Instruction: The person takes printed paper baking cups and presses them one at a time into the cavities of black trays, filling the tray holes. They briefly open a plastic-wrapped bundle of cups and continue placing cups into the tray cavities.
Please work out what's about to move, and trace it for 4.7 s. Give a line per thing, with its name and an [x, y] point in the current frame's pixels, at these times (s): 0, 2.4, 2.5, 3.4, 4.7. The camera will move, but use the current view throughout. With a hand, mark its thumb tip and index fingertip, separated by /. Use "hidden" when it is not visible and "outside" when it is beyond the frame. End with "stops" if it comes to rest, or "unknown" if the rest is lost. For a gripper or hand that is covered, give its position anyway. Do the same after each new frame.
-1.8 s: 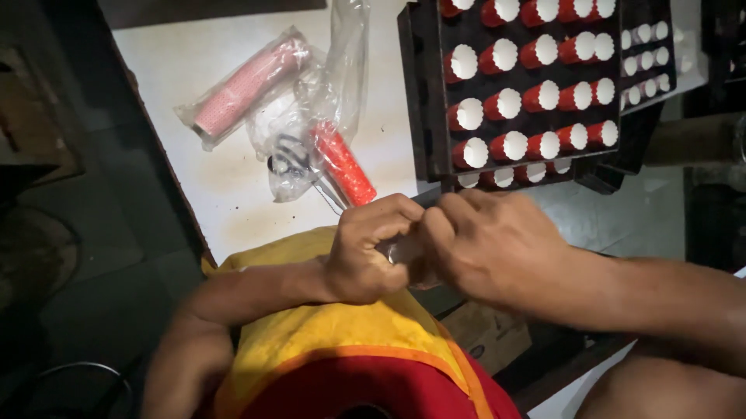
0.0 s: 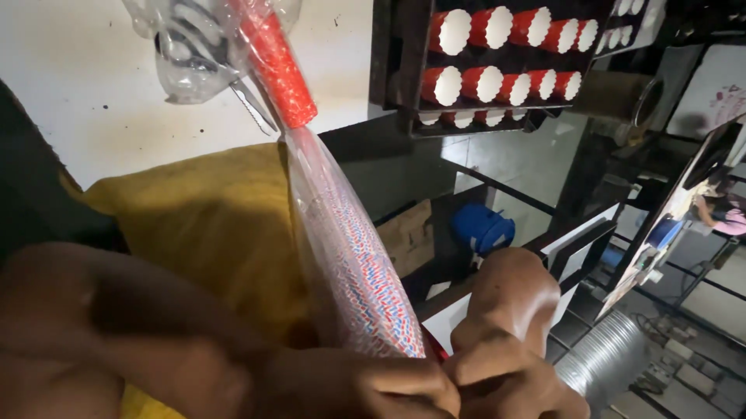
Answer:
plastic sleeve of zigzag-printed baking cups: [356, 262] [168, 253] [358, 242] outside outside
left hand: [122, 269]/[113, 217] [238, 279]/[234, 253] [265, 293]/[258, 267] outside outside

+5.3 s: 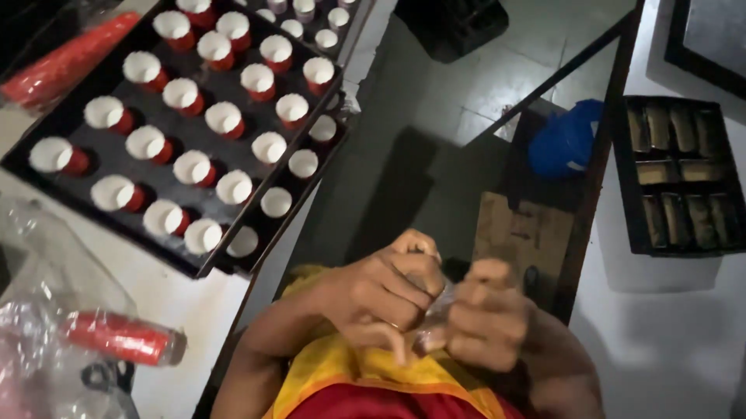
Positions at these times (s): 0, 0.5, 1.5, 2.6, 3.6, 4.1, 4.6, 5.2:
plastic sleeve of zigzag-printed baking cups: [434, 320] [427, 248] [364, 232] [372, 209] [277, 251] [215, 313] outside outside
stack of zigzag-printed baking cups: hidden hidden hidden hidden [329, 130] [414, 37] [501, 5] [409, 65]
left hand: [400, 371]/[394, 337] [478, 207]/[460, 198] [410, 227]/[392, 186] [381, 237]/[365, 189] [295, 255]/[280, 234] [229, 312]/[220, 268] outside [348, 12]/outside
right hand: [422, 348]/[464, 337] [449, 285]/[462, 279] [430, 199]/[420, 186] [436, 104]/[428, 76] [340, 156]/[335, 131] [438, 56]/outside [513, 43]/[517, 32] [427, 82]/[433, 64]

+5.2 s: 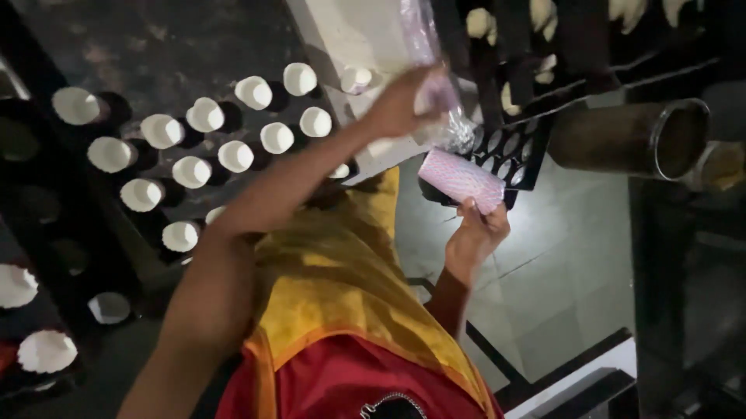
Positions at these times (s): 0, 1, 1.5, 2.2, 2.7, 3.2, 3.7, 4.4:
plastic sleeve of zigzag-printed baking cups: [425, 58] [431, 81] stops
stack of zigzag-printed baking cups: [462, 180] [371, 198] [363, 204] [338, 160] [319, 162] [188, 142] [129, 175] [130, 166]
zigzag-printed paper baking cup: hidden hidden hidden hidden hidden [379, 130] [307, 13] [306, 12]
left hand: [441, 121]/[443, 66] [340, 198]/[347, 189] [329, 212]/[331, 205] [319, 163]/[323, 141] [321, 175]/[298, 119] [161, 144]/[177, 117] [98, 184]/[116, 154] [101, 173]/[124, 147]
right hand: [467, 200]/[478, 191] [358, 234]/[374, 176] [358, 244]/[366, 180] [345, 211]/[385, 159] [339, 208]/[378, 169] [394, 144]/[389, 108] [313, 31]/outside [325, 34]/[320, 12]

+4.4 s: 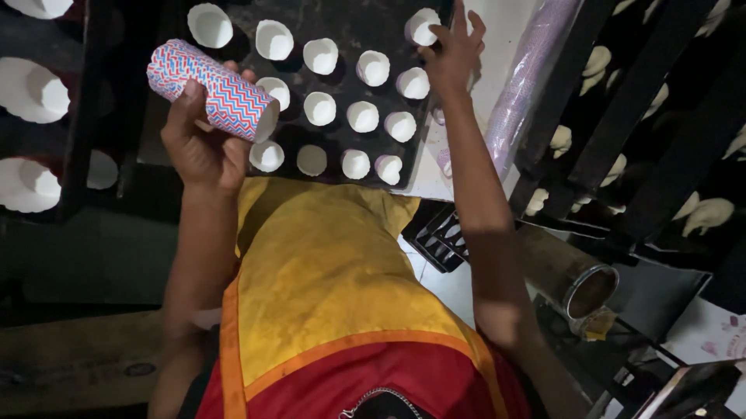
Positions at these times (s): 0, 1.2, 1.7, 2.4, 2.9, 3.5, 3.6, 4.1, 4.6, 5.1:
stack of zigzag-printed baking cups: [213, 92] [302, 146] [393, 219] [386, 223] [383, 225] [385, 227] [385, 226] [390, 207] [404, 208] [391, 205]
zigzag-printed paper baking cup: hidden [369, 155] [442, 179] [411, 179] [407, 180] [402, 185] [402, 183] outside outside [429, 17]
left hand: [187, 87]/[211, 65] [323, 175]/[303, 109] [395, 244]/[394, 178] [396, 190]/[399, 180] [367, 178]/[379, 168] [375, 202]/[392, 187] [382, 207]/[392, 193] [366, 12]/[371, 11] [360, 15]/[359, 4] [385, 17]/outside
right hand: [422, 52]/[430, 32] [387, 159]/[361, 145] [468, 187]/[418, 168] [430, 186]/[415, 160] [421, 191]/[400, 165] [411, 200]/[396, 164] [409, 195]/[397, 163] [408, 185]/[393, 162] [426, 187]/[408, 164] [411, 174]/[389, 166]

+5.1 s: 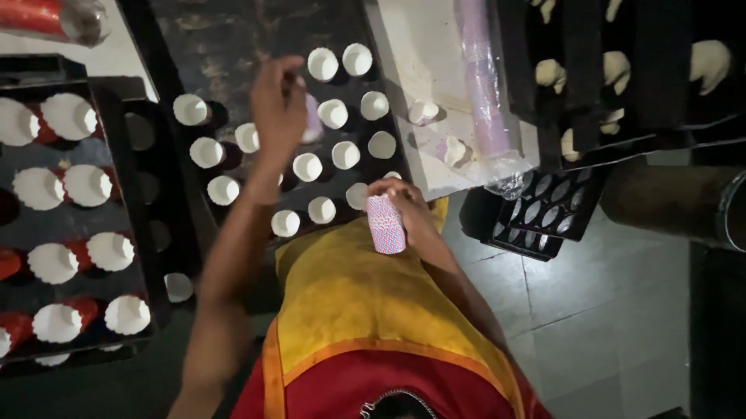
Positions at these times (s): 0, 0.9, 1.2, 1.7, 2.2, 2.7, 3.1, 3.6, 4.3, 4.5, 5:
stack of zigzag-printed baking cups: [386, 223] [384, 232] [392, 230] [397, 227] [397, 226] [391, 228] [391, 224] [388, 214] [398, 215] [393, 210] [399, 214]
zigzag-printed paper baking cup: hidden [355, 170] [360, 179] [266, 72] [264, 73] [271, 77] stops
zigzag-printed paper baking cup: [309, 119] [368, 185] [371, 191] [374, 189] [374, 187] [367, 189] [366, 187] [337, 155] [224, 85] [233, 88] [233, 88]
left hand: [297, 81]/[298, 63] [350, 191]/[339, 169] [349, 201]/[346, 186] [265, 91]/[265, 69] [269, 93]/[274, 87] [272, 94]/[277, 87] [301, 113]/[298, 96] [329, 171]/[327, 157] [231, 105]/[235, 88] [312, 146]/[323, 139] [381, 214]/[384, 209]
right hand: [388, 189]/[373, 190] [370, 201]/[367, 183] [369, 213]/[375, 192] [373, 211]/[379, 185] [372, 209]/[380, 184] [366, 211]/[375, 188] [367, 210]/[376, 186] [371, 195]/[374, 168] [397, 216]/[400, 175] [383, 224]/[388, 185] [381, 240]/[392, 190]

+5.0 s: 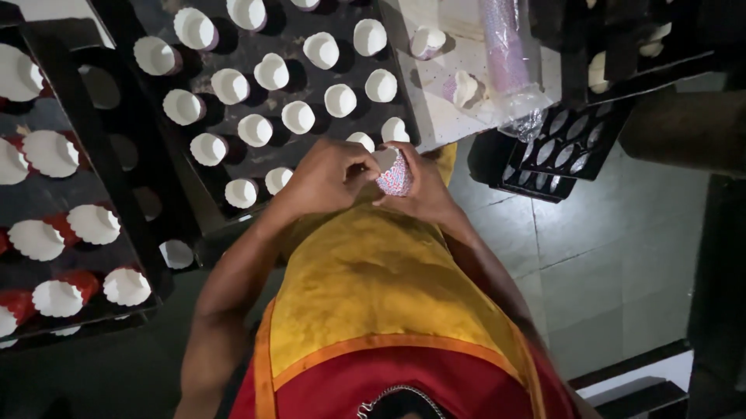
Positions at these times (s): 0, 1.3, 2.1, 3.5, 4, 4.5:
stack of zigzag-printed baking cups: [393, 173] [399, 178] [419, 144] [442, 136] [435, 135] [427, 135]
left hand: [371, 175]/[374, 169] [366, 179]/[369, 171] [396, 178]/[376, 127] unknown
right hand: [374, 203]/[385, 145] [393, 217]/[387, 141] [434, 146]/[432, 109] [444, 133]/[465, 109] [436, 131]/[457, 105] [431, 132]/[449, 102]

